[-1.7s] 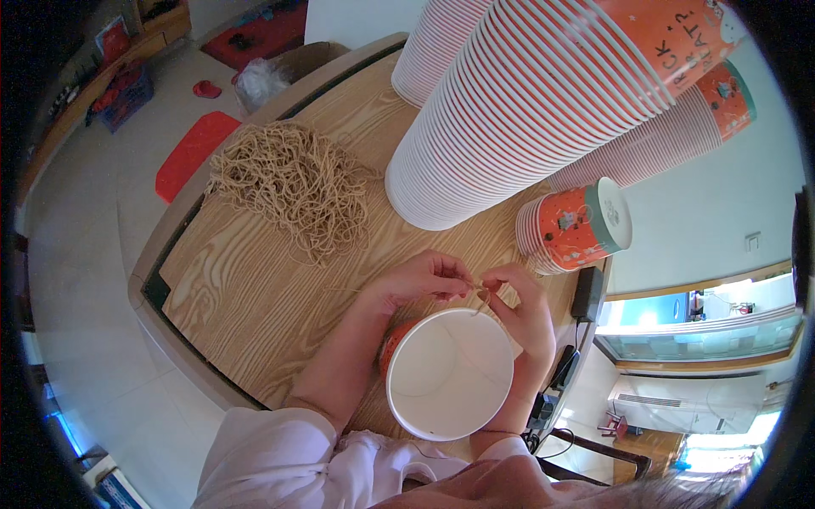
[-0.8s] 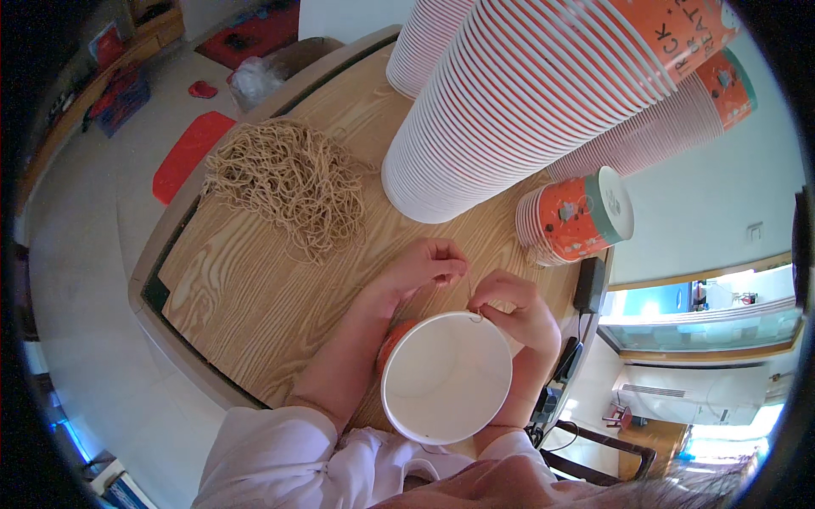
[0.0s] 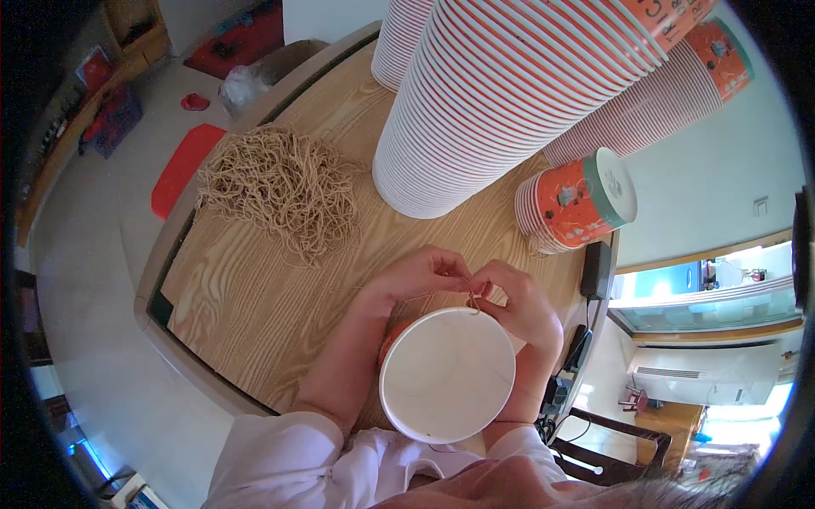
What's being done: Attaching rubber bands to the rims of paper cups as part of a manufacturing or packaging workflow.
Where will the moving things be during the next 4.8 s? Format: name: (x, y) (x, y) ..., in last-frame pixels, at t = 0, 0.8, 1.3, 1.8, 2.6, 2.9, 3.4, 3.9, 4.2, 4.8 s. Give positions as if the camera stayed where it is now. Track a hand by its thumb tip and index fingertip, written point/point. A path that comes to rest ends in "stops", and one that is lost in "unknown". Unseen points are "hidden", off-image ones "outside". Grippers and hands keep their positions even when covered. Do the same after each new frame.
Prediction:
orange paper bucket with white interior: (446, 374) (442, 380) (444, 379) (441, 384) (439, 392) (439, 394) (484, 288) (410, 336) (420, 340) (420, 340)
piece of tan twine: (472, 295) (469, 300) (471, 296) (462, 295) (460, 301) (461, 303) (405, 259) (420, 319) (437, 352) (473, 326)
left hand: (465, 290)/(469, 286) (461, 293)/(469, 286) (461, 285)/(466, 280) (453, 274)/(456, 271) (449, 278)/(452, 273) (452, 273)/(454, 269) (382, 203)/(401, 190) (420, 287)/(449, 247) (452, 323)/(456, 305) (484, 332)/(478, 321)
right hand: (475, 301)/(471, 286) (477, 305)/(472, 294) (474, 302)/(473, 293) (477, 322)/(472, 317) (475, 331)/(471, 326) (474, 336)/(468, 311) (545, 291)/(539, 280) (488, 369)/(483, 351) (499, 351)/(522, 323) (508, 317)/(522, 304)

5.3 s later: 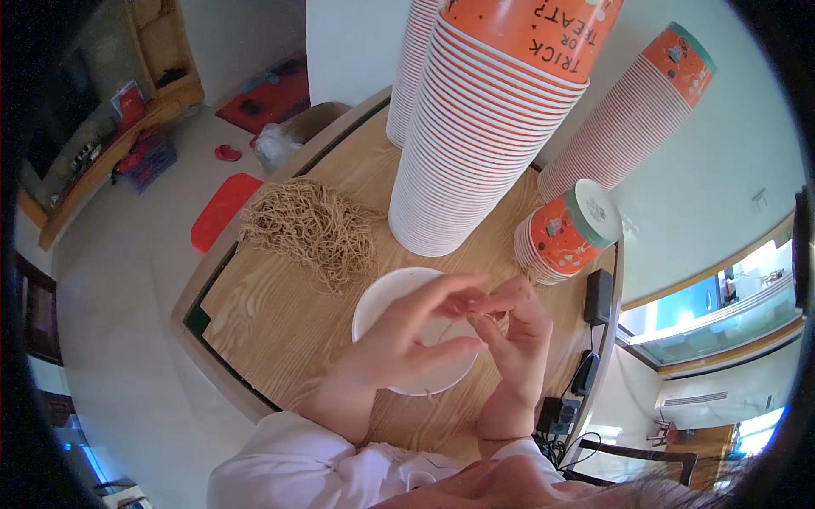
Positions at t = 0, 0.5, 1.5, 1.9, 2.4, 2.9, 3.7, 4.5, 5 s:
piece of tan twine: (448, 328) (453, 312) stops
left hand: (474, 345)/(482, 280) (470, 314)/(464, 307) (468, 312)/(463, 305) (475, 309)/(472, 300) (468, 309)/(465, 301) (468, 310)/(467, 299) (466, 315)/(464, 306) stops
right hand: (467, 318)/(475, 308) (483, 307)/(489, 302) (476, 314)/(481, 299) (486, 301)/(489, 300) (477, 309)/(485, 290) (480, 304)/(485, 300) (472, 318)/(477, 300) (469, 317)/(475, 307) (470, 318)/(484, 305)

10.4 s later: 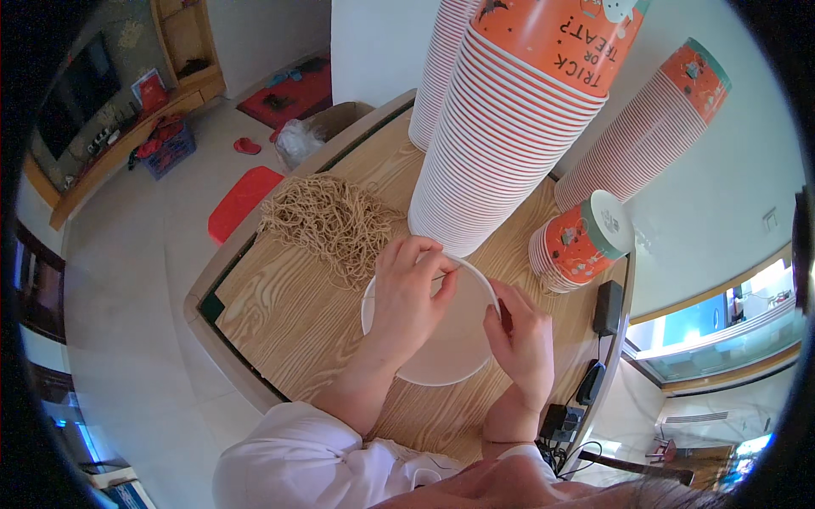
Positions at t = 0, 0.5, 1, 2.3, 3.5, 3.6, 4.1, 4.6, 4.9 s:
orange paper bucket with white interior: (433, 319) (429, 318) (447, 332) (466, 379) (453, 371) (455, 370) (450, 377) (441, 389) (434, 394)
piece of tan twine: (441, 280) (441, 281) (462, 306) (466, 355) (483, 316) (481, 315) (480, 321) (452, 347) (436, 372)
right hand: (494, 311)/(490, 283) (489, 314)/(489, 289) (497, 304)/(502, 287) (486, 302)/(484, 300) (490, 297)/(489, 292) (491, 295)/(490, 291) (486, 298)/(484, 295) (466, 312)/(464, 309) (465, 311)/(465, 307)

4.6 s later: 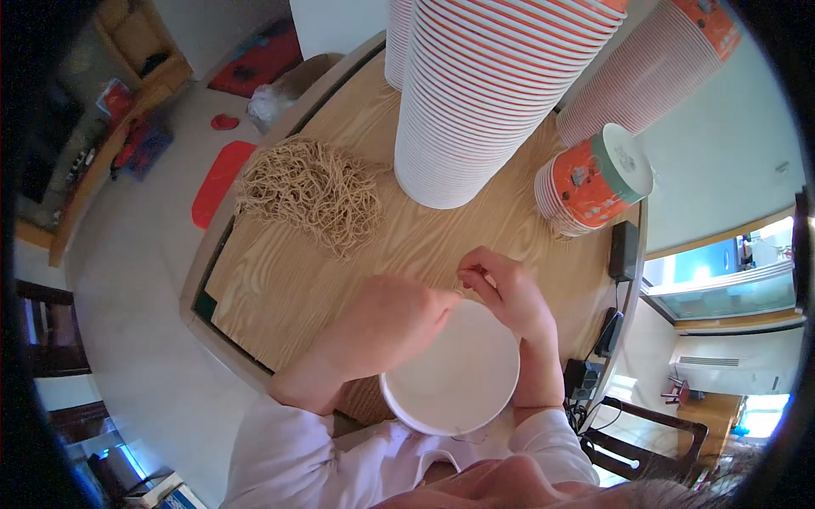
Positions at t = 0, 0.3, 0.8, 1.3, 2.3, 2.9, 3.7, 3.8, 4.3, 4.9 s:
piece of tan twine: (456, 318) (441, 348) (432, 350) (432, 340) (448, 326) (442, 333) stops
left hand: (444, 311)/(440, 306) (454, 292)/(455, 283) (418, 284)/(429, 288) (449, 295)/(445, 283) (445, 279)/(455, 276) (455, 282)/(458, 273) (453, 281)/(455, 274) (458, 282)/(456, 274) (456, 284)/(454, 277) (462, 292)/(465, 289)

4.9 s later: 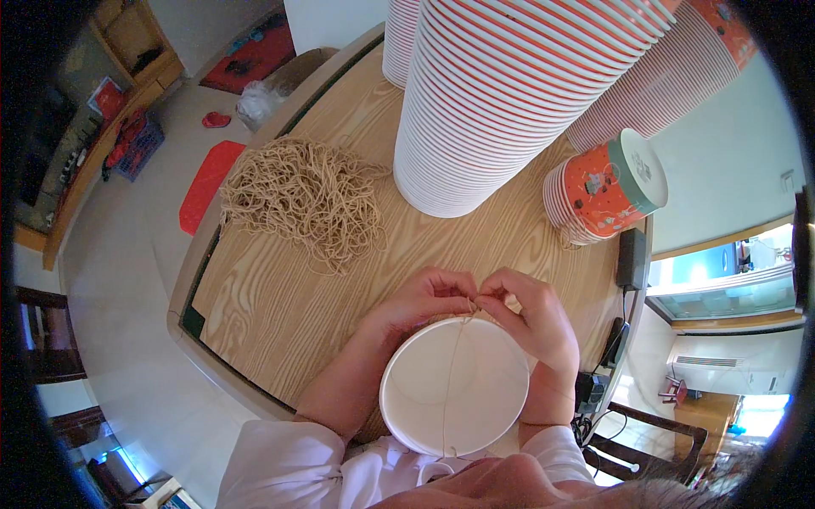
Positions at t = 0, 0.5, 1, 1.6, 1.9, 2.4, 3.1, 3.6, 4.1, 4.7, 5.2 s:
left hand: (469, 309)/(473, 306) (464, 305)/(470, 297) (466, 313)/(472, 304) (455, 301)/(463, 303) (455, 299)/(464, 301) (452, 296)/(462, 297) (465, 300)/(473, 297) (464, 313)/(477, 311) (460, 314)/(462, 307) (469, 309)/(469, 304) (462, 307)/(465, 299)
right hand: (484, 301)/(487, 294) (477, 311)/(466, 302) (476, 315)/(472, 304) (478, 311)/(479, 301) (472, 314)/(475, 298) (474, 311)/(473, 300) (480, 305)/(478, 295) (482, 295)/(480, 285) (483, 291)/(480, 279) (485, 306)/(481, 294) (486, 300)/(484, 289)

